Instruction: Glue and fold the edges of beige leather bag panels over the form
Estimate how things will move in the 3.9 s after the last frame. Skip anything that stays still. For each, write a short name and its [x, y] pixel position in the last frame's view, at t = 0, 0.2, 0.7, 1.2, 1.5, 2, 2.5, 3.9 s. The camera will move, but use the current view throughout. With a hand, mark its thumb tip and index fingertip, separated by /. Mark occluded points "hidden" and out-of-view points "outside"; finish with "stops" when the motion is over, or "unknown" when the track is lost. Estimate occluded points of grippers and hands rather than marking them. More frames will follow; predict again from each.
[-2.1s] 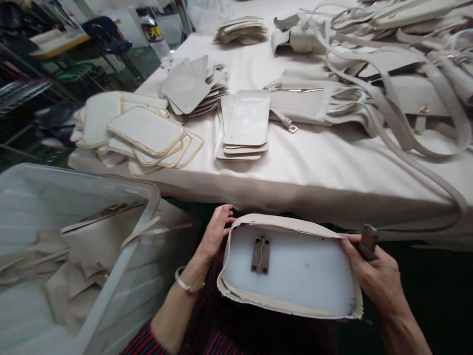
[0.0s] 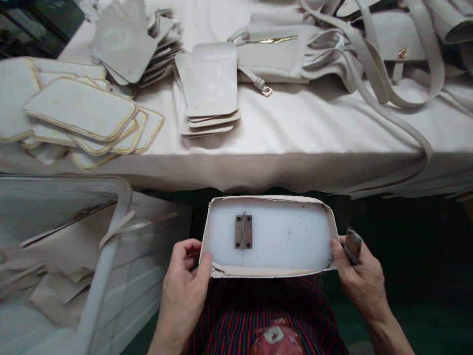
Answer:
left hand: [210, 253]/[200, 247] [209, 253]/[201, 254] [214, 278]/[213, 251] [208, 277]/[217, 279] [197, 278]/[217, 270] [201, 277]/[216, 269] [210, 277]/[220, 276] [217, 259]/[205, 247]
right hand: [332, 241]/[334, 244] [332, 247]/[333, 246] [332, 246]/[332, 244] [340, 249]/[334, 248] [335, 245]/[335, 244] [332, 246]/[333, 243] [334, 245]/[333, 242] [330, 250]/[340, 245]

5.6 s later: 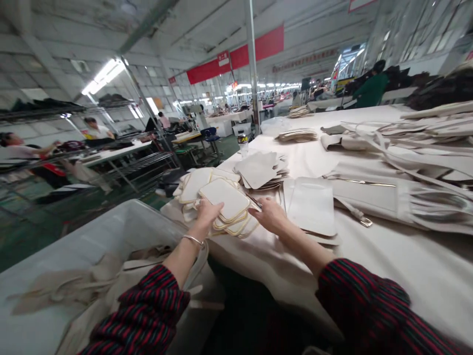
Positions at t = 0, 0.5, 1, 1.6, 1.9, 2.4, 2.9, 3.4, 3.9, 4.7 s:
beige panel with yellow glued edges: [225, 198] [223, 192] [304, 285] outside outside outside outside hidden outside outside
small brown-handled tool: [256, 204] [245, 185] outside hidden hidden hidden hidden hidden hidden hidden
right hand: [249, 211]/[255, 208] [251, 193]/[248, 194] [408, 332]/[385, 314] unknown

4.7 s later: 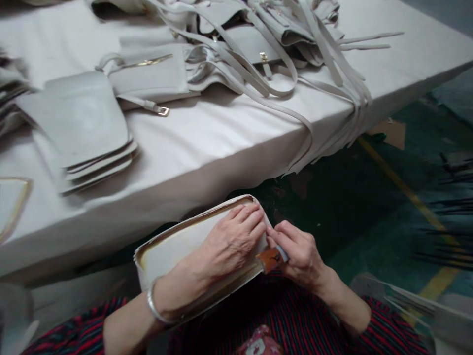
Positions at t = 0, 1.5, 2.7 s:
small brown-handled tool: [275, 257] [240, 225] [243, 289]
beige leather bag body on white form: [201, 259] [199, 267] [197, 268]
left hand: [260, 236]/[270, 224] [156, 266]/[164, 241] [178, 316]/[185, 309]
right hand: [273, 239]/[266, 238] [234, 216]/[229, 212] [247, 273]/[246, 281]

